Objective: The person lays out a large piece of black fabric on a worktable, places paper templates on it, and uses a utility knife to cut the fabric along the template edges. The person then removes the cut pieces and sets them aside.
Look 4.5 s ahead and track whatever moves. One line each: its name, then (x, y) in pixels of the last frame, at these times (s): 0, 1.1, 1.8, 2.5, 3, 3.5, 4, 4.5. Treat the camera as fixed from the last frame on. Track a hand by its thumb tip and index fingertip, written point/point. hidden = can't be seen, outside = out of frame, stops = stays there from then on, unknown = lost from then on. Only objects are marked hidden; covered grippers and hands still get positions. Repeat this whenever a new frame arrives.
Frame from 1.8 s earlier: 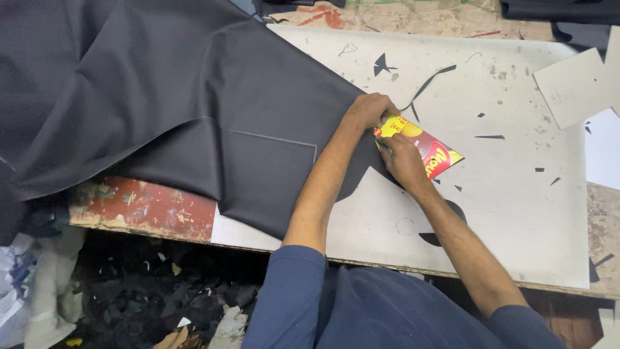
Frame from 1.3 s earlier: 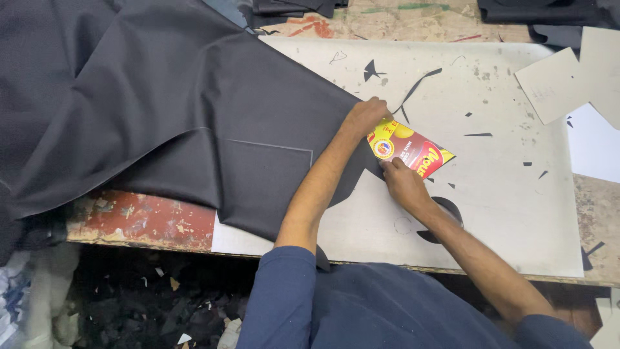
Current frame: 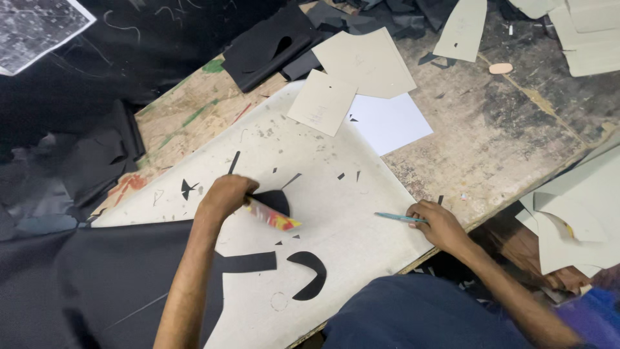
large black fabric sheet: (92, 286) (92, 286) (92, 286) (78, 323) (53, 331) outside stops
teal utility knife: (401, 218) (420, 190) (327, 183) (208, 241) (297, 255) (391, 270) (448, 233) hidden
black fabric panel with pointed end: (273, 202) (426, 112) stops
rectangular black fabric strip: (250, 262) (250, 262) (250, 262) (250, 262) (237, 263) hidden hidden hidden
left hand: (249, 193)/(250, 193) (350, 176)/(354, 160) (237, 321)/(222, 318) (229, 276)/(203, 255) (227, 279)/(197, 259) (279, 246)/(250, 222) (410, 315)/(394, 270) outside
right hand: (410, 226)/(408, 217) (430, 202)/(427, 190) (345, 182)/(338, 175) (227, 264)/(223, 266) (267, 254)/(261, 250) (405, 272)/(406, 261) (456, 231)/(457, 223) (397, 207)/(388, 193)

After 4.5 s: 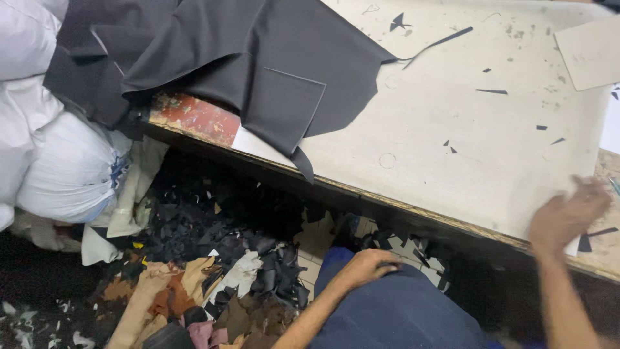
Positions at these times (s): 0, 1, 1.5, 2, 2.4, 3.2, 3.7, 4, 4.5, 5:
large black fabric sheet: (228, 53) (189, 31) (170, 9) outside (272, 57) (306, 69) (363, 54) (375, 52) (380, 65) (318, 68)
left hand: (394, 269)/(402, 260) (137, 70)/(157, 90) (145, 30)/(152, 29) (148, 5)/outside (261, 136)/(259, 133) (383, 134)/(391, 105) (343, 19)/outside outside outside (342, 108)/(344, 79)
right hand: (560, 199)/(571, 182) (296, 88)/(308, 71) (401, 32)/(386, 6) unknown

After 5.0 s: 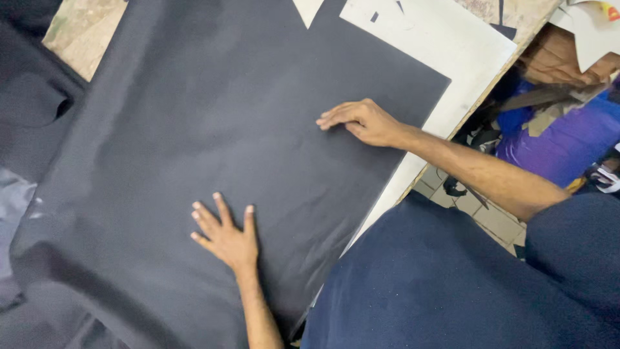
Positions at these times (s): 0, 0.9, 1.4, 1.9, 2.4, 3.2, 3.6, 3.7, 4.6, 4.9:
cream template with curved notch: outside outside outside outside outside outside outside outside (365, 109) (371, 110)
left hand: (252, 209)/(216, 196) (174, 249)/(136, 248) (182, 305)/(155, 315) (218, 345)/outside (439, 73)/(410, 58) (420, 88)/(413, 82) (389, 101)/(360, 97) (374, 117)/(343, 114) (370, 184)/(342, 167) (376, 183)/(350, 169)
right hand: (348, 126)/(323, 127) (329, 306)/(285, 304) (315, 245)/(280, 228) (403, 106)/(397, 73) outside outside outside (406, 41)/(393, 25) (415, 94)/(408, 78) (434, 98)/(429, 89)

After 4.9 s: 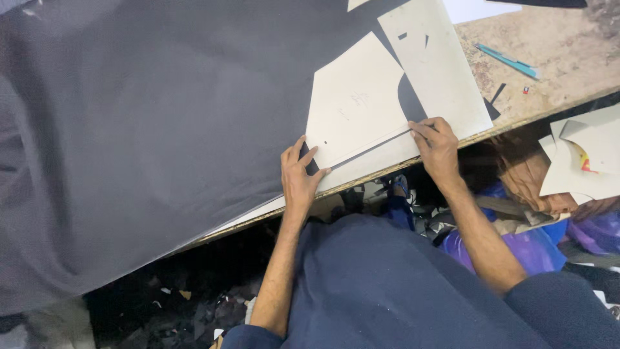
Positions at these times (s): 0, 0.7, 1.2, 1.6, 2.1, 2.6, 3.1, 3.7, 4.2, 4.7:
teal utility knife: (508, 61) (508, 61) (508, 61) (508, 61) (508, 61) (508, 61) (495, 55) (436, 95) (408, 100) (409, 109)
cream template with curved notch: (356, 103) (359, 103) (358, 101) (357, 102) (356, 102) (361, 98) (365, 98) (365, 92) (356, 94) (348, 92)
left hand: (330, 173)/(316, 149) (325, 174)/(320, 153) (324, 173)/(319, 151) (327, 175)/(319, 151) (326, 169)/(323, 158) (358, 119)/(399, 109) (331, 153)/(395, 111) (330, 154)/(394, 112) (338, 153)/(394, 98) (341, 154)/(397, 94)
right hand: (413, 133)/(412, 123) (413, 130)/(411, 119) (414, 128)/(409, 117) (416, 126)/(410, 116) (417, 128)/(410, 117) (419, 129)/(410, 119) (505, 56)/(503, 51) (432, 86)/(436, 71) (405, 91)/(412, 81) (403, 109)/(411, 97)

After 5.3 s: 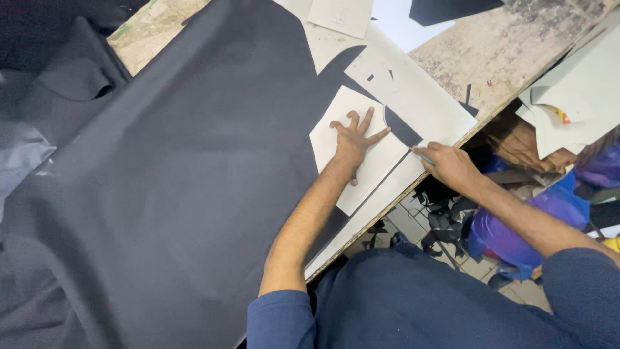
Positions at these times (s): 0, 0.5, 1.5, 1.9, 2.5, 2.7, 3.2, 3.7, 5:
teal utility knife: (425, 158) (413, 166) (388, 183) (402, 161) (434, 96) (350, 110) (336, 97) (364, 48) (338, 170)
small rounded black fabric offcut: (401, 127) (437, 150) hidden hidden hidden hidden hidden hidden hidden
left hand: (349, 189)/(389, 128) (345, 183)/(386, 133) (354, 186)/(391, 136) (353, 184)/(391, 138) (362, 168)/(385, 130) (373, 154)/(383, 132) (376, 159)/(387, 134) (363, 159)/(391, 127) (367, 120)/(361, 102)
right hand: (425, 162)/(415, 148) (434, 136)/(429, 136) (364, 212)/(353, 209) (384, 191)/(373, 192) (407, 108)/(395, 104) (345, 118)/(329, 116) (325, 124)/(308, 128) (350, 75)/(337, 82) (343, 172)/(341, 163)

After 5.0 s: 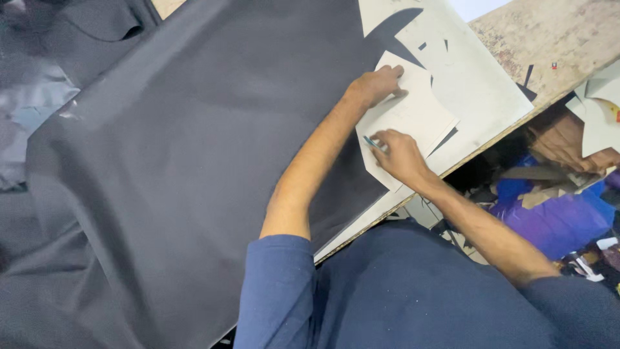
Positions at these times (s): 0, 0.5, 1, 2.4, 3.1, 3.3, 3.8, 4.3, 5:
teal utility knife: (374, 144) (444, 136) (462, 137) (446, 132) (458, 130) (463, 131) (460, 131) (457, 131) (461, 130)
cream template with curved notch: (405, 118) (403, 126) (395, 125) (385, 120) (395, 119) (398, 120) (394, 121) (391, 122) (389, 123)
left hand: (409, 94)/(405, 73) (370, 104)/(402, 104) (365, 96)/(396, 98) (373, 143)/(392, 98) (368, 135)/(403, 94) (378, 141)/(405, 94) (392, 147)/(406, 97) (392, 145)/(404, 98) (383, 144)/(406, 97)
right hand: (377, 147)/(377, 137) (435, 139)/(441, 132) (451, 137)/(456, 124) (441, 133)/(441, 127) (448, 129)/(454, 125) (451, 127)/(458, 124) (450, 127)/(456, 126) (446, 128)/(452, 126) (448, 131)/(449, 125)

